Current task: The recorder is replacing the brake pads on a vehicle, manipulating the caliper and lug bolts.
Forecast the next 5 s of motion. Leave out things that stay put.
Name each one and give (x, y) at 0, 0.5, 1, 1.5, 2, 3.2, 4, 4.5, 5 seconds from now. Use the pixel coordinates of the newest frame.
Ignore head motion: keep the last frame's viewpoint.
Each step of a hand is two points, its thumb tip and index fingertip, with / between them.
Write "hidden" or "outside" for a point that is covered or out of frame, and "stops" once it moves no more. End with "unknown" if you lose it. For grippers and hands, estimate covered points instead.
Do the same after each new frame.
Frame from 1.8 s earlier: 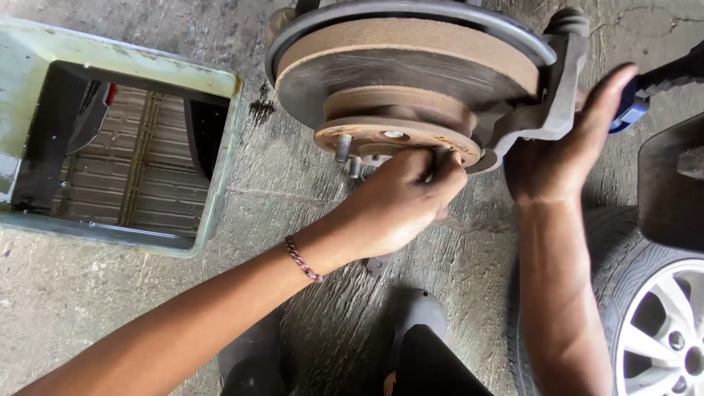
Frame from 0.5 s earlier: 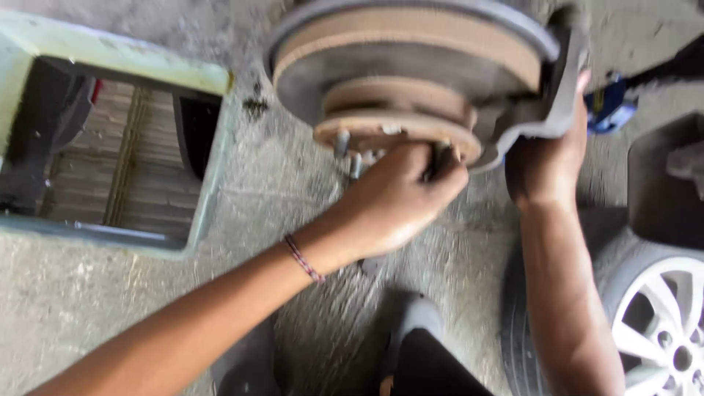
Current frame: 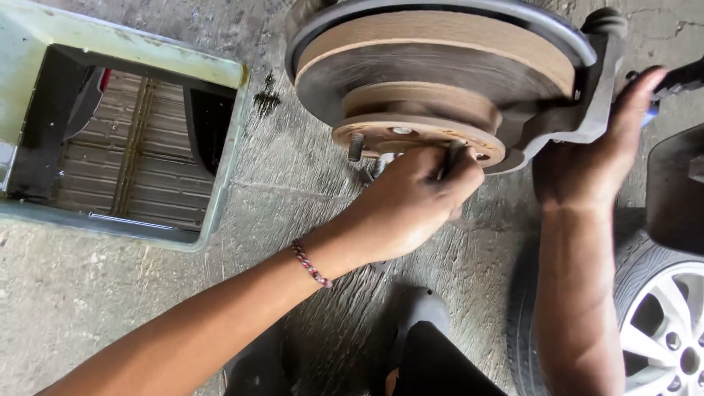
rusty brake rotor with hub: (431, 86) (430, 90) (442, 95) (447, 91) (448, 84) (446, 90) (445, 77) (447, 98) (448, 74)
left hand: (480, 173)/(449, 208) (464, 150)/(438, 199) (449, 158)/(429, 200) (442, 148)/(427, 183) (426, 141)/(408, 178) (373, 144)/(363, 190) (388, 140)/(383, 177) (388, 147)/(384, 175) (377, 146)/(373, 183)
right hand: (657, 87)/(579, 59) (611, 101)/(564, 93) (602, 108)/(567, 93) (669, 81)/(570, 74) (630, 109)/(577, 109) (690, 81)/(606, 47) (668, 87)/(578, 62) (669, 94)/(590, 65) (627, 114)/(586, 99)

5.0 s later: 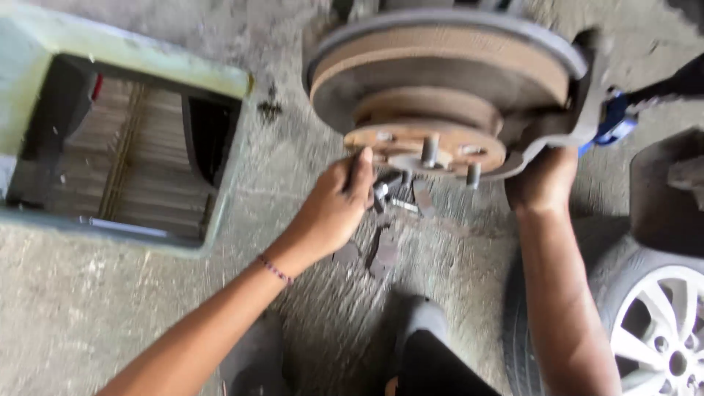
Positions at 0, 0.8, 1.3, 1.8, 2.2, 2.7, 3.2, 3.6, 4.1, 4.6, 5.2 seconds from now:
rusty brake rotor with hub: (435, 97) (423, 108) (398, 129) (401, 130) (411, 120) (404, 122) (403, 118) (405, 119) (405, 121) (403, 116) (404, 110)
left hand: (373, 162)/(370, 195) (373, 170)/(375, 203) (375, 176)/(381, 207) (381, 177)/(385, 206) (381, 178)/(385, 207) (388, 179)/(388, 211) (402, 180)/(401, 210) (423, 181)/(414, 212) (446, 183)/(437, 212) (453, 183)/(439, 212) (454, 179)/(443, 206)
right hand: (595, 128)/(559, 115) (600, 105)/(535, 105) (604, 108)/(511, 89) (587, 118)/(519, 129) (578, 120)/(518, 115) (574, 113)/(512, 103) (566, 112)/(505, 107) (609, 97)/(520, 76) (590, 108)/(511, 90) (597, 111)/(526, 110) (579, 108)/(517, 101)

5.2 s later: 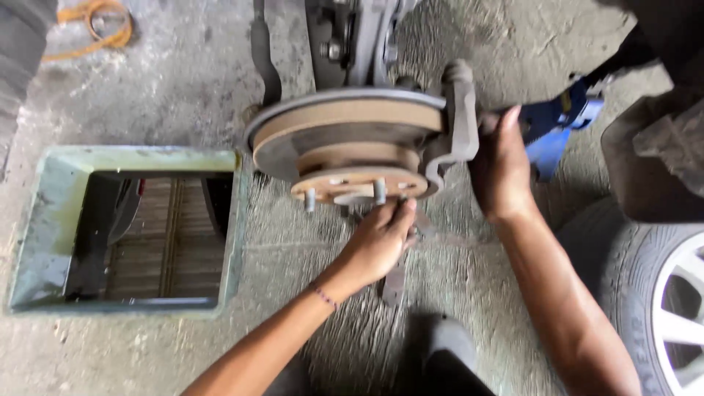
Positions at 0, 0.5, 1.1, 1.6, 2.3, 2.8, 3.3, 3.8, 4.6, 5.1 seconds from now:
left hand: (412, 201)/(411, 227) (420, 200)/(416, 231) (420, 199)/(423, 228) (417, 193)/(418, 227) (416, 192)/(418, 223) (410, 195)/(412, 227) (392, 193)/(397, 229) (376, 198)/(378, 228) (325, 205)/(329, 235) (323, 212)/(329, 240)
right hand: (509, 111)/(453, 117) (508, 111)/(448, 115) (522, 107)/(454, 101) (518, 107)/(451, 104) (511, 110)/(451, 97) (517, 106)/(455, 107) (516, 114)/(455, 108) (518, 110)/(461, 112) (505, 109)/(454, 95) (518, 109)/(455, 97)

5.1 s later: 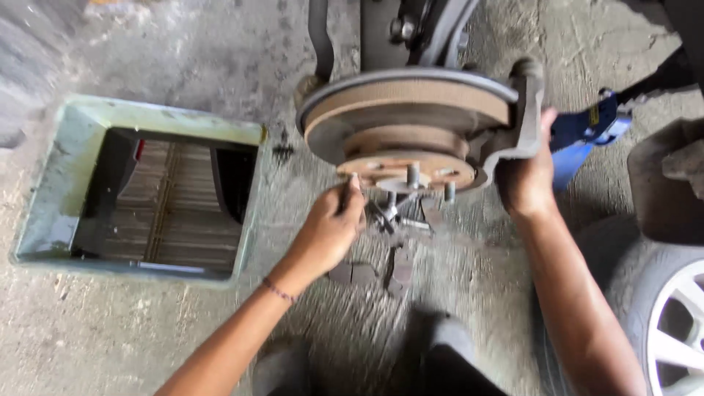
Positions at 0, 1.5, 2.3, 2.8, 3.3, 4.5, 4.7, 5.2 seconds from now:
rusty brake rotor with hub: (406, 132) (402, 137) (384, 141) (380, 136) (389, 135) (402, 134) (400, 129) (402, 119)
left hand: (361, 189)/(361, 219) (383, 200)/(379, 229) (406, 206)/(397, 223) (434, 199)/(423, 215) (446, 182)/(449, 220) (421, 172)/(418, 206) (404, 173)/(399, 205) (366, 177)/(362, 211)
right hand: (566, 115)/(503, 95) (569, 128)/(512, 121) (575, 121)/(519, 127) (548, 119)/(497, 118) (564, 112)/(501, 107) (578, 105)/(507, 95) (573, 108)/(516, 96) (569, 98)/(507, 86)

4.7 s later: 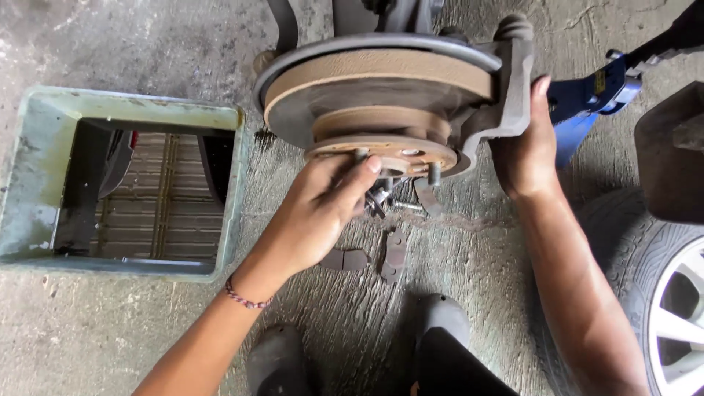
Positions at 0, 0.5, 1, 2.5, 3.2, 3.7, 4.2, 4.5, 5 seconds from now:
rusty brake rotor with hub: (380, 112) (382, 102) (401, 103) (411, 101) stops
reddish folded sandpaper: (540, 105) (546, 114) (551, 123) (295, 263) stops
silver caliper slide pin: (408, 206) (408, 206) (408, 206) (380, 210) (383, 193) (371, 195) (355, 212) (345, 223) (329, 240)
dark caliper slide pin: hidden hidden hidden hidden hidden hidden (352, 220) (319, 230) (295, 227)
left hand: (375, 163)/(374, 197) (340, 168)/(339, 204) (337, 169)/(335, 195) (312, 257)/(308, 252) (294, 258)/(298, 244) (292, 251)/(296, 243) (293, 249)/(296, 245) (291, 255)/(291, 248) (299, 259)/(301, 246)
right hand: (564, 80)/(502, 71) (559, 70)/(493, 59) (610, 106)/(584, 113) (401, 211)/(401, 189) (409, 201)/(417, 185) (391, 199)/(421, 199) (361, 233)/(386, 226) (330, 234)/(363, 235) (359, 245)/(364, 236)

